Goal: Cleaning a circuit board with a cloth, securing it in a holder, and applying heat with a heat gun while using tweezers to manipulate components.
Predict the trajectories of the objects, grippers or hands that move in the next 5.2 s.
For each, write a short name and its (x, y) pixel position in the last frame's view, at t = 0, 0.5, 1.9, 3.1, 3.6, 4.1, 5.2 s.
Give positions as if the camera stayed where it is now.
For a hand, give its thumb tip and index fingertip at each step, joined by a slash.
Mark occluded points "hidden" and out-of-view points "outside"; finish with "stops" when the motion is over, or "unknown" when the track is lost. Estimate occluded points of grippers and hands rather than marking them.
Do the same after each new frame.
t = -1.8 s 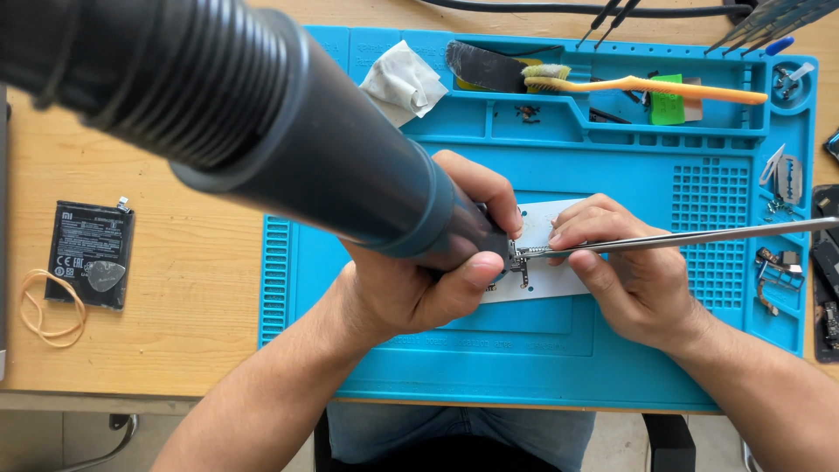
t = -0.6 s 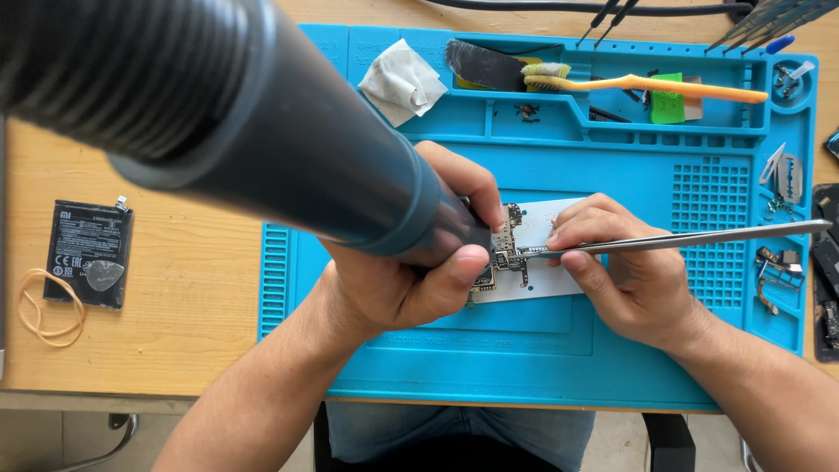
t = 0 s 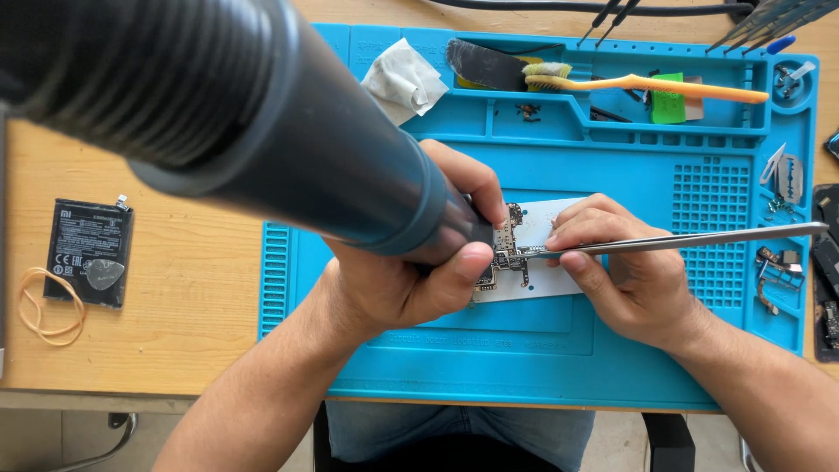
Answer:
black heat gun: (302, 139) (326, 159) (322, 155) (290, 146) (340, 158) (322, 163) (289, 165)
long metal tweezers: (673, 241) (671, 245) (666, 249) (663, 253) (662, 253) (660, 256) (654, 260)
left hand: (491, 256)/(471, 199) (498, 260)/(496, 225) (499, 261)/(496, 227) (486, 255)/(473, 219) (499, 265)/(468, 278) (496, 261)/(475, 263) (489, 268)/(492, 234)
right hand: (563, 258)/(553, 246) (562, 259)/(552, 244) (558, 260)/(548, 246) (556, 261)/(546, 246) (556, 262)/(546, 247) (553, 262)/(543, 250) (549, 268)/(540, 256)

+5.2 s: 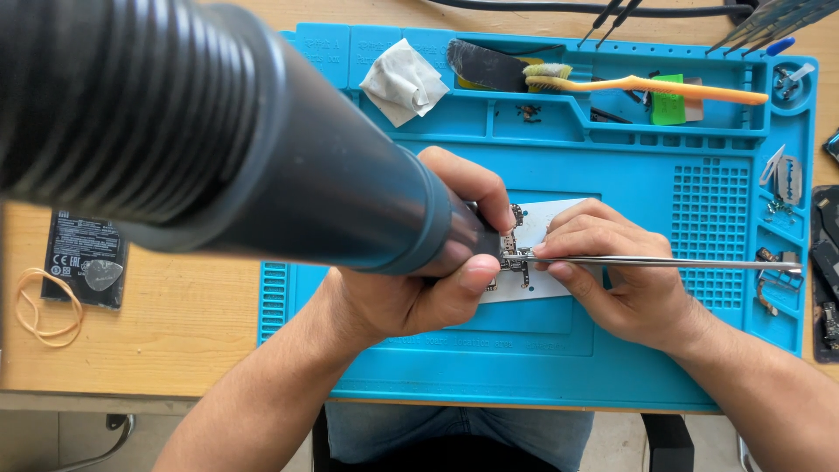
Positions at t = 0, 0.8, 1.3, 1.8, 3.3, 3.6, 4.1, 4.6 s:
black heat gun: (291, 165) (301, 159) (302, 159) (313, 157) (304, 140) (310, 136) (320, 135) (302, 139)
left hand: (492, 269)/(494, 235) (494, 267)/(490, 247) (493, 269)/(481, 257) (495, 266)/(468, 275) (496, 252)/(464, 266) (495, 255)/(465, 243) (497, 254)/(467, 218) (497, 257)/(463, 274)

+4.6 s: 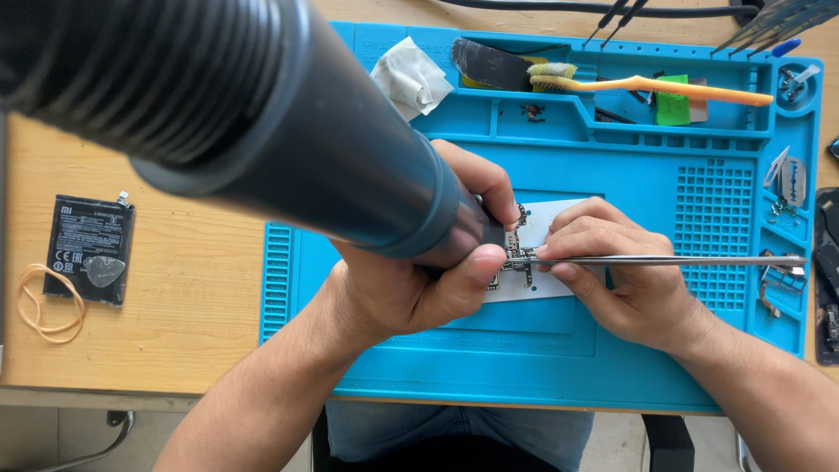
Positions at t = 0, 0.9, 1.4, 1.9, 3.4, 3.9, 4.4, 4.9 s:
black heat gun: (308, 136) (359, 138) (343, 120) (312, 116) (295, 142) (318, 144) stops
left hand: (503, 257)/(468, 274) (511, 259)/(474, 259) (505, 258)/(436, 178) (496, 249)/(432, 158) (497, 254)/(479, 237) (503, 256)/(470, 271) stops
right hand: (552, 270)/(541, 257) (552, 270)/(542, 257) (554, 270)/(544, 255) (557, 266)/(546, 251) (568, 260)/(553, 245) (557, 267)/(547, 254) (553, 270)/(542, 258) (551, 271)/(541, 259)

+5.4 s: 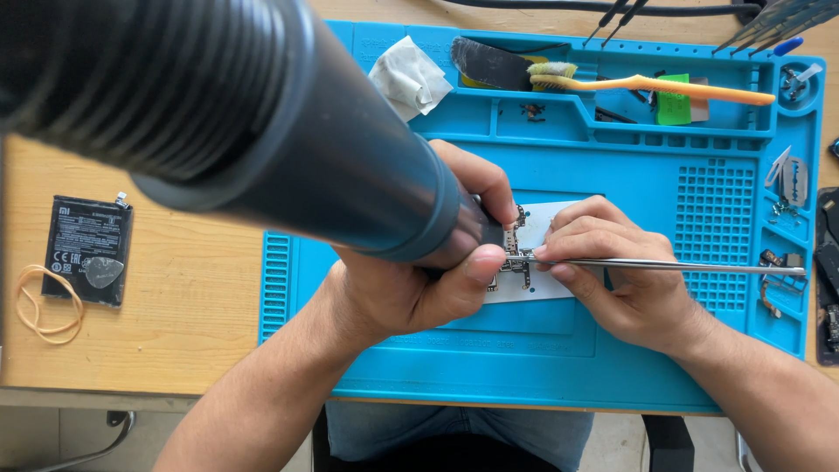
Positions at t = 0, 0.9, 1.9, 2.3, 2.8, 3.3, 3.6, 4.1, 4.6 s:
black heat gun: (309, 144) (327, 138) (316, 132) (286, 154) (334, 161) (344, 161) (344, 165) (319, 149) (321, 147)
left hand: (500, 256)/(469, 273) (508, 259)/(487, 210) (505, 257)/(486, 199) (495, 257)/(483, 206) (510, 263)/(485, 280) (506, 268)/(465, 274) (511, 270)/(478, 286) (500, 262)/(463, 277) (504, 257)/(482, 246)

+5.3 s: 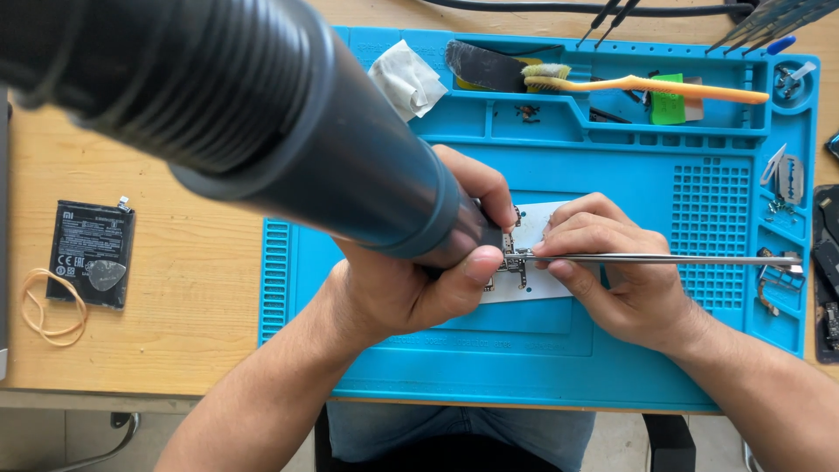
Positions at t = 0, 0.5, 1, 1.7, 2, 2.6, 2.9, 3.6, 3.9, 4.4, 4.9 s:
black heat gun: (330, 144) (324, 158) (323, 146) (328, 156) (360, 164) (334, 150) (314, 138) (325, 165) (314, 160) (313, 164) (343, 177)
long metal tweezers: (655, 258) (653, 258) (651, 259) (656, 261) (666, 246) (667, 243) (670, 241) (676, 242) stops
left hand: (500, 260)/(479, 222) (492, 258)/(459, 271) (490, 258)/(459, 276) (495, 262)/(461, 277) (503, 267)/(462, 277) (500, 268)/(474, 266) (505, 263)/(491, 209) (513, 269)/(513, 238) (508, 270)/(504, 237) (510, 264)/(509, 228) (515, 279)/(492, 296)
right hand: (549, 269)/(539, 255) (547, 268)/(537, 256) (546, 269)/(536, 256) (550, 269)/(539, 257) (559, 263)/(544, 249) (558, 261)/(546, 249) (561, 260)/(548, 247) stops

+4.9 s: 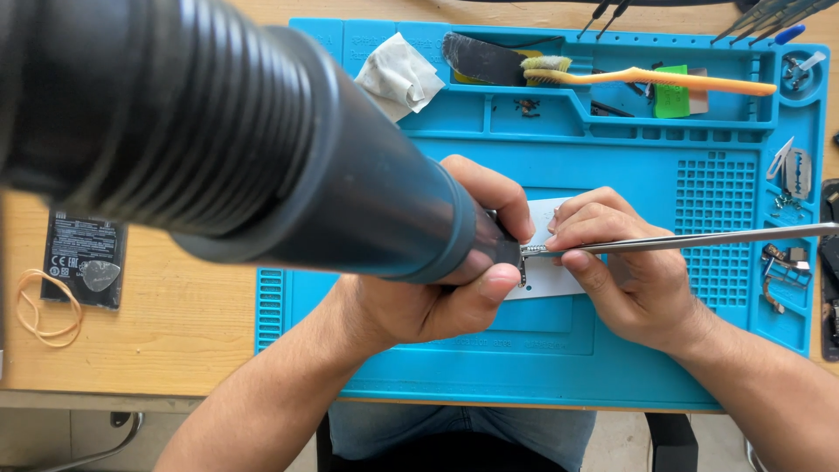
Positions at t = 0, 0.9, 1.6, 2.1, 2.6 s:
black heat gun: (334, 176) (326, 167) (318, 172) (330, 170) (331, 169)

